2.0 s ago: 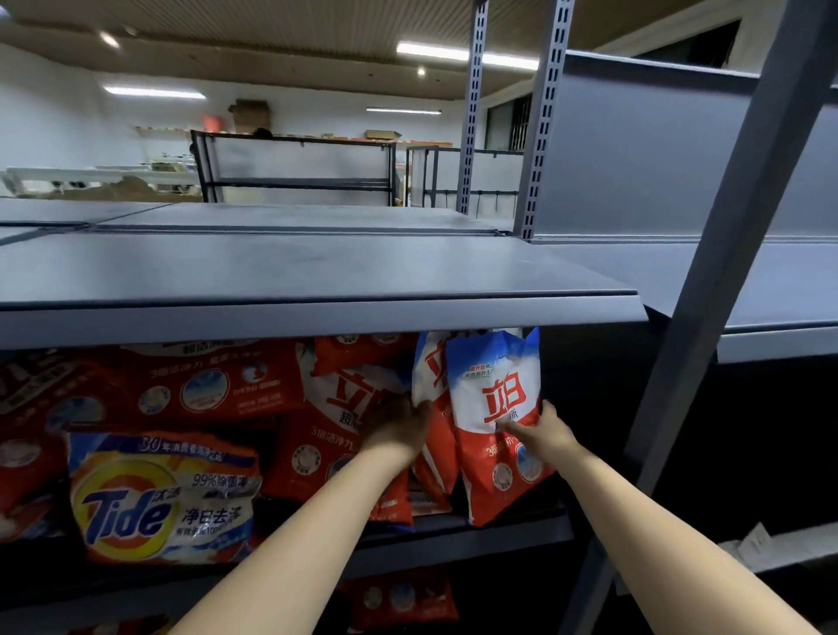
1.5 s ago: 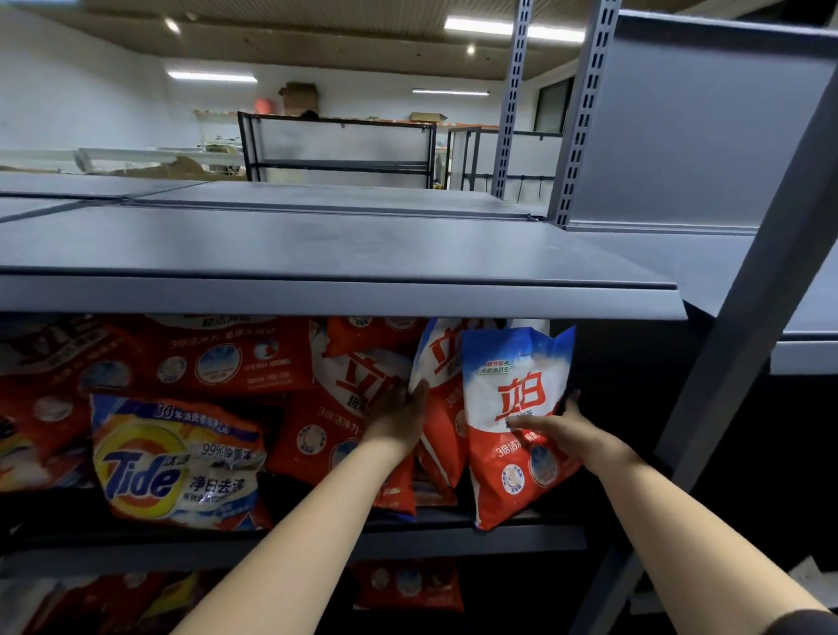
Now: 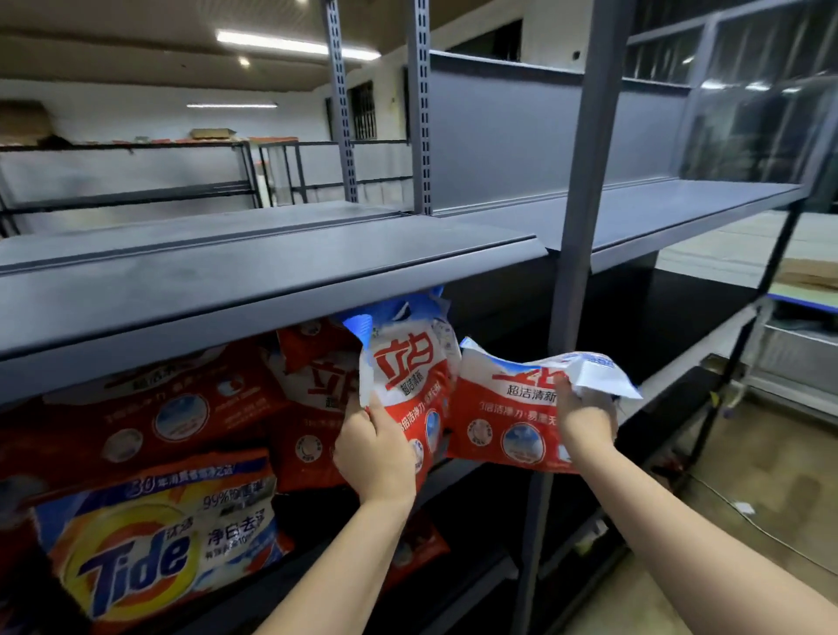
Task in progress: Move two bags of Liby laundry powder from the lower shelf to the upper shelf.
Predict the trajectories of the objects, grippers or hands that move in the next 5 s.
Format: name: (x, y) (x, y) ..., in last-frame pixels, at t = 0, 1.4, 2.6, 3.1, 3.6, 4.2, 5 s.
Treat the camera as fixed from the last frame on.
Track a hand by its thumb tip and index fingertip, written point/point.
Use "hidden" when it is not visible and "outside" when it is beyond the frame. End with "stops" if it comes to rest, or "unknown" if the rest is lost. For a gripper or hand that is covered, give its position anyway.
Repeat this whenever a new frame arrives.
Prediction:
red, white and blue Liby laundry powder bag: (524, 408) outside outside outside outside (698, 159) (715, 164)
red, white and blue Liby laundry powder bag: (409, 380) (815, 274) outside outside (820, 123) (730, 124) (694, 150)
left hand: (360, 393)/(384, 420) (716, 286)/(719, 296) (813, 212)/(814, 219) (811, 186)/(822, 194) (787, 121)/(786, 136) (722, 116)/(724, 127) (696, 160)/(662, 152)
right hand: (562, 375)/(565, 396) outside outside outside outside (721, 146)/(713, 153) (723, 178)/(716, 172)

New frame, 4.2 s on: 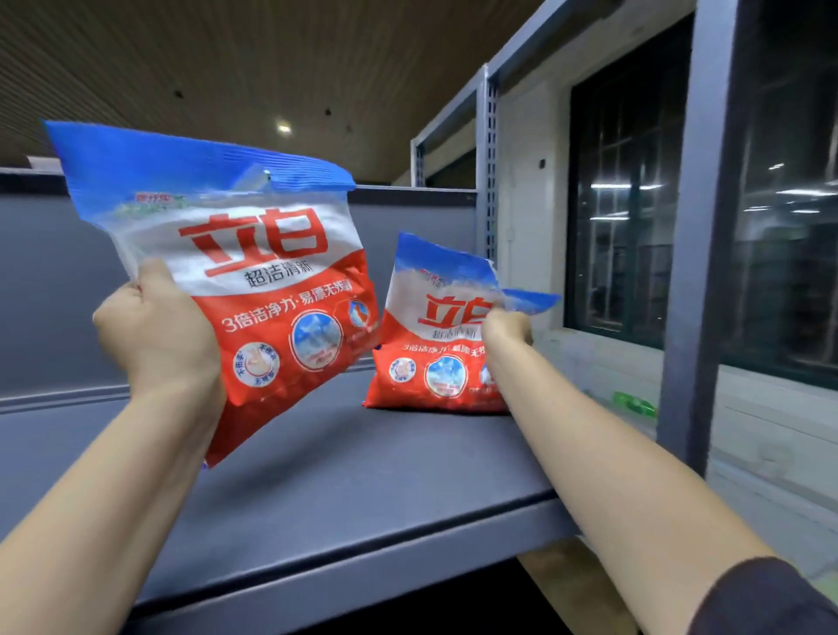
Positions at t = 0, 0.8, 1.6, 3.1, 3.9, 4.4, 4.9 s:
red, white and blue Liby laundry powder bag: (445, 334) (467, 353) (439, 370) hidden hidden hidden hidden
red, white and blue Liby laundry powder bag: (255, 281) (356, 324) (335, 352) (172, 362) stops
left hand: (154, 265)/(165, 295) (395, 342)/(324, 318) (321, 381)/(310, 393) unknown
right hand: (488, 310)/(496, 320) (477, 390)/(482, 369) (429, 388)/(431, 361) unknown

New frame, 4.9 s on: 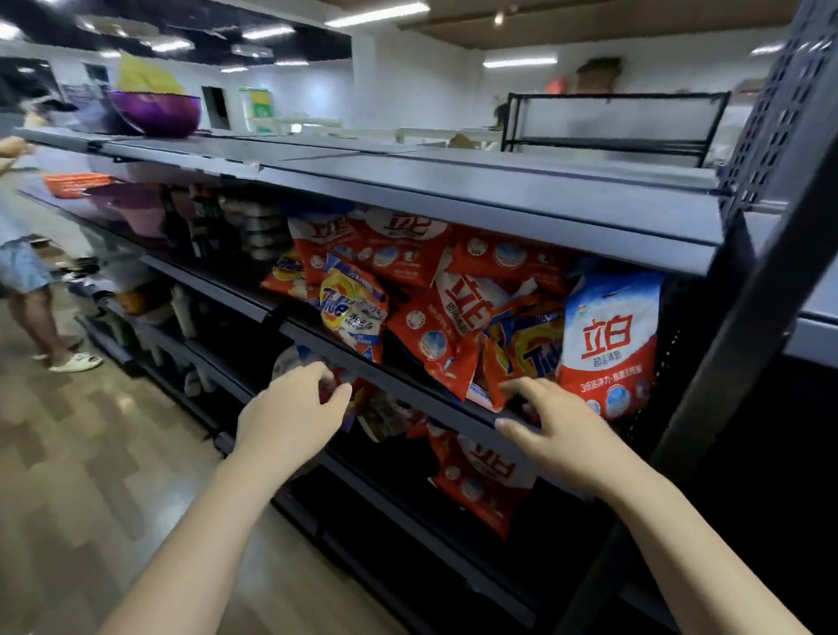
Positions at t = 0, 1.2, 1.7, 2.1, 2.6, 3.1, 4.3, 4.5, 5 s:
red, white and blue Liby laundry powder bag: (504, 258) hidden hidden hidden (487, 279) (479, 328) hidden hidden hidden
red, white and blue Liby laundry powder bag: (403, 245) hidden hidden hidden (411, 250) (401, 259) (635, 500) outside hidden

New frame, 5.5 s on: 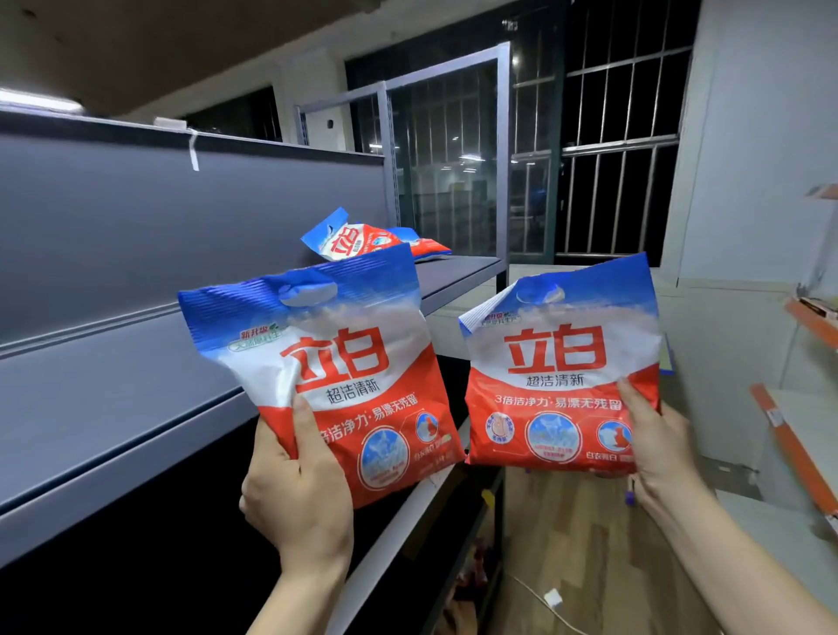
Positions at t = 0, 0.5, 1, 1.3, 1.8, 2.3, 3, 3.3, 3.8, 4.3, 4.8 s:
red, white and blue Liby laundry powder bag: (560, 373) (561, 276) (517, 223) (486, 210) (433, 226) (431, 241) (472, 232) (472, 232) hidden hidden hidden
red, white and blue Liby laundry powder bag: (338, 377) (402, 261) (378, 203) (359, 229) (348, 246) (356, 246) (352, 247) (352, 247) (352, 247) hidden hidden
left hand: (291, 400)/(300, 396) (403, 263)/(387, 259) (391, 186)/(372, 189) (357, 206)/(346, 213) (365, 250)/(319, 228) (388, 251)/(371, 250) (426, 248)/(422, 258) (446, 281)/(436, 292) (429, 426)/(413, 444) outside unknown
right hand: (613, 378)/(606, 387) (600, 271)/(595, 277) (546, 225)/(543, 231) (513, 211)/(511, 214) (457, 220)/(454, 225) (429, 245)/(421, 246) (461, 255)/(452, 250) (478, 276)/(463, 265) (466, 373)/(430, 370) (412, 572)/(352, 569) outside

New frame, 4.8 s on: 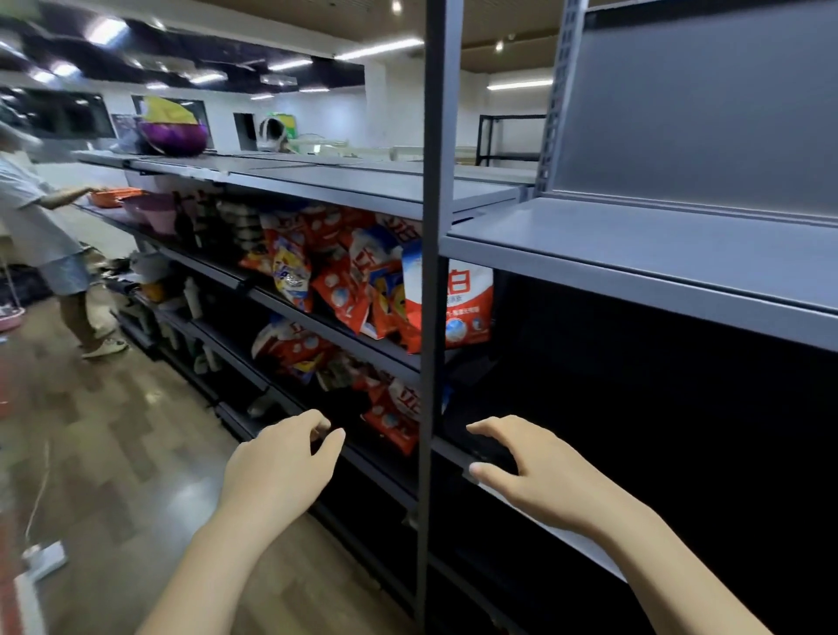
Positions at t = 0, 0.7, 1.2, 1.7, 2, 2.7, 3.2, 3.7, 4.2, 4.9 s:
red, white and blue Liby laundry powder bag: (284, 229) (284, 229) (284, 229) (284, 229) (284, 229) (281, 227) (275, 229) (248, 211) (202, 204) (175, 208)
red, white and blue Liby laundry powder bag: hidden (330, 222) (330, 222) (330, 222) (330, 222) (326, 219) (316, 223) (309, 221) (299, 224) (274, 243)
left hand: (338, 420)/(332, 416) (262, 335)/(260, 336) (221, 289)/(221, 291) (237, 268)/(240, 271) (253, 254)/(253, 258) (281, 243)/(280, 244) (284, 238)/(289, 242) (239, 213)/(247, 218) (194, 210)/(205, 218) (165, 215)/(186, 226)
right hand: (466, 461)/(461, 419) (347, 350)/(350, 330) (289, 305)/(304, 292) (295, 274)/(309, 265) (305, 252)/(321, 243) (332, 212)/(352, 209) (321, 219)/(328, 222) (325, 202)/(325, 216) (321, 216)/(320, 219) (281, 245)/(283, 257)

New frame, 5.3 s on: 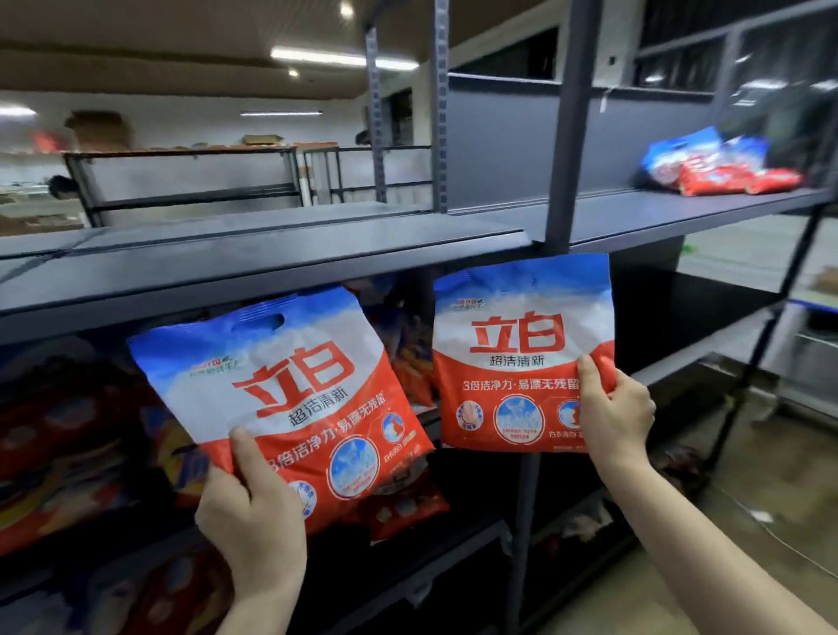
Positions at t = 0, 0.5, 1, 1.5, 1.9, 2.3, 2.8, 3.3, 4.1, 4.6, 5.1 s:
red, white and blue Liby laundry powder bag: (299, 399) (556, 312) (704, 232) (744, 178) (746, 156) (753, 152) (722, 164) (709, 179) stops
red, white and blue Liby laundry powder bag: (524, 356) (756, 319) outside outside outside outside (836, 150) (721, 157) (709, 159) stops
left hand: (233, 429)/(254, 435) (524, 323)/(515, 329) (687, 235)/(668, 242) (728, 180)/(719, 191) (741, 155)/(725, 167) (757, 147)/(740, 157) (724, 148)/(710, 161) (746, 179)/(706, 174) (745, 173)/(727, 172) (766, 206)/(756, 210) (740, 268)/(738, 276)
right hand: (584, 353)/(575, 378) (837, 330)/(815, 350) outside outside outside outside outside (773, 147)/(782, 146) (777, 172)/(771, 168) (791, 211)/(781, 203) (770, 263)/(746, 255)

